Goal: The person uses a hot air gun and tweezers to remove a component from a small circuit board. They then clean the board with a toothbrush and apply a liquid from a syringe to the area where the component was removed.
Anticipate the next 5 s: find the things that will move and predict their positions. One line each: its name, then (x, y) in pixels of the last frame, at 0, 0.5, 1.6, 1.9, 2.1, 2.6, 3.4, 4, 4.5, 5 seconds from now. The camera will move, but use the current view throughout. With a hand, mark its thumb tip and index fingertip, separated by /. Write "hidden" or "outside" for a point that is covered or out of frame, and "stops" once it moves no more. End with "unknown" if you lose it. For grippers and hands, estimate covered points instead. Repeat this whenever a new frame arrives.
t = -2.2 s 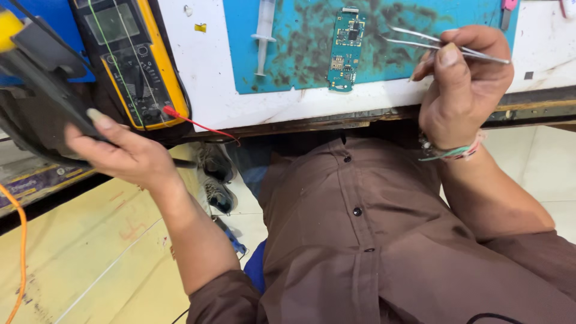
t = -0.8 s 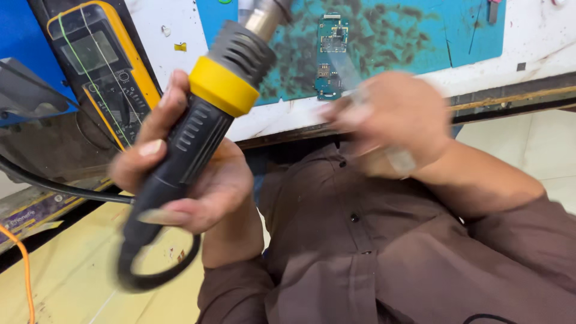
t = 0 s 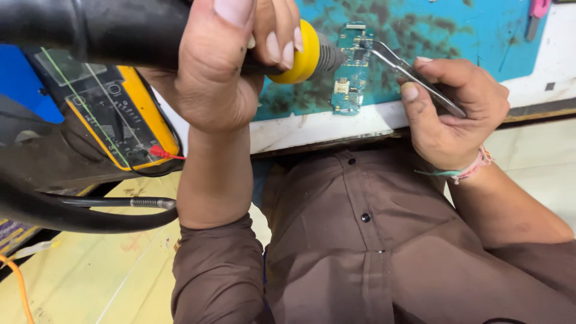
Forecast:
metal curved tweezers: (416, 77) (400, 77) (397, 80) (402, 79) stops
left hand: outside/(257, 45) (239, 3)/(260, 53) (248, 14)/(269, 40) (263, 9)/(269, 38) (265, 9)/(269, 34) (261, 13)/(278, 48) (255, 11)/(269, 40) (266, 8)/(271, 34) (264, 8)/(271, 37) (251, 14)/(273, 42)
right hand: (410, 82)/(420, 65) (395, 80)/(399, 75) (394, 82)/(398, 79) (399, 79)/(401, 77) stops

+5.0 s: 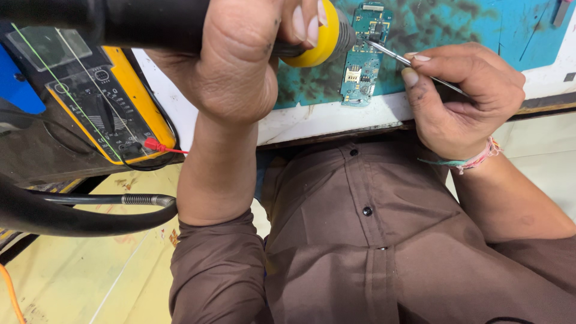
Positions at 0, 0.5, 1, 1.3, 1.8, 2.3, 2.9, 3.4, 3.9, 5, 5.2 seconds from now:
left hand: outside/(288, 26) outside/(290, 27) outside/(290, 36) (205, 2)/(286, 38) outside/(290, 35) outside/(287, 34) (151, 26)/(287, 43) outside/(289, 38) (155, 22)/(288, 42) outside/(289, 42) (176, 7)/(288, 42)

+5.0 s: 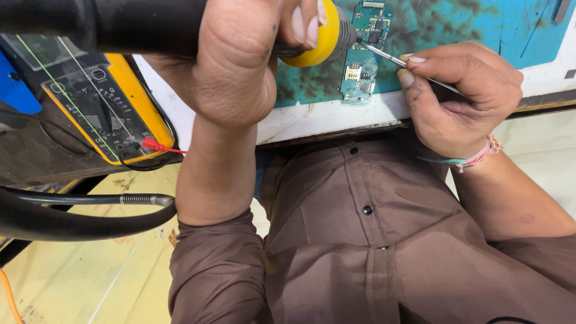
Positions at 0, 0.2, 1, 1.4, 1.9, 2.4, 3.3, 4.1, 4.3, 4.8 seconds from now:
black hot air gun with yellow collar: (264, 30) (264, 30) (260, 32) (260, 34) (224, 208) outside (0, 154) stops
metal curved tweezers: (414, 69) (415, 69) (420, 69) (423, 65) (437, 74) (432, 77) (420, 70) (410, 68) (409, 68) (423, 64)
left hand: outside/(287, 40) (172, 4)/(286, 40) (138, 27)/(281, 42) (171, 11)/(279, 46) (159, 257)/(177, 237) outside (152, 182)/(165, 150) (362, 100)/(327, 79) (363, 101)/(327, 82) (369, 99)/(334, 76)

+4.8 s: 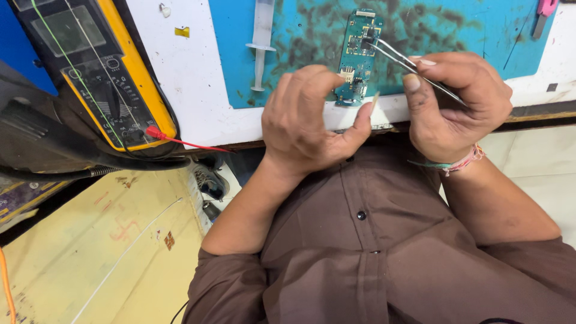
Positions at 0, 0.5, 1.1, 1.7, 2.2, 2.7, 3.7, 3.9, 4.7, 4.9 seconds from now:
metal curved tweezers: (418, 71) (425, 79) (433, 73) (422, 76) (420, 69) stops
small green circuit board: (358, 59) (357, 66) (355, 60) (333, 62) (336, 64) (341, 63) stops
left hand: (368, 101)/(336, 76) (358, 100)/(347, 62) (347, 99)/(348, 56) (327, 97)/(332, 84) (339, 97)/(337, 77) stops
right hand: (408, 72)/(424, 68) (421, 78)/(438, 69) (427, 82)/(442, 70) (423, 71)/(430, 65) (412, 64)/(422, 64) stops

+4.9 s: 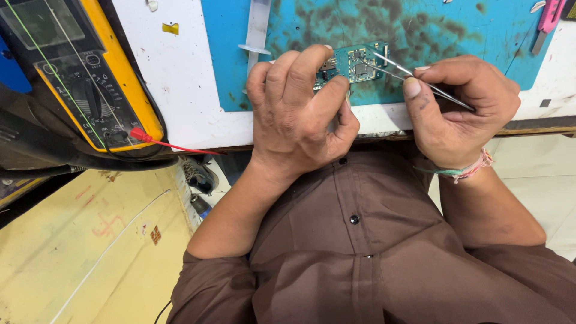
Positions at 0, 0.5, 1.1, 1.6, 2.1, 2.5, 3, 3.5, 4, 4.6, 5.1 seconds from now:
metal curved tweezers: (421, 83) (418, 83) (420, 83) (413, 82) (416, 79) (432, 65) (430, 57) (423, 57) (421, 57) (422, 73) (416, 70)
right hand: (414, 77)/(425, 78) (412, 78)/(423, 79) (412, 79)/(422, 77) (406, 79)/(418, 75) (410, 77)/(422, 75) (426, 62)/(436, 60) (428, 50)/(432, 55) (424, 51)/(430, 49) (419, 53)/(425, 48) (421, 72)/(430, 70) (414, 71)/(423, 70)

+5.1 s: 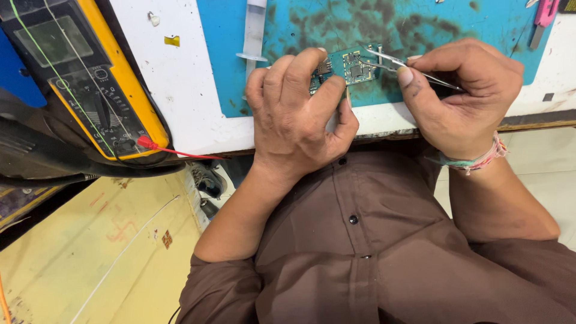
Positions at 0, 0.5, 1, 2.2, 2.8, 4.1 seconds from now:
black hot air gun with yellow collar: (23, 147) (23, 147) (23, 147) (23, 147) (23, 147) (277, 139)
metal curved tweezers: (410, 70) (409, 71) (406, 72) (403, 67) (456, 62) (254, 186)
left hand: (339, 104)/(337, 83) (339, 104)/(338, 85) (342, 103)/(339, 85) (339, 100)/(337, 85) (281, 143)/(278, 148) (249, 237)/(216, 225)
right hand: (408, 71)/(417, 70) (408, 71)/(416, 71) (402, 77)/(412, 73) (403, 71)/(411, 59) (440, 64)/(449, 53) (282, 199)/(249, 206)

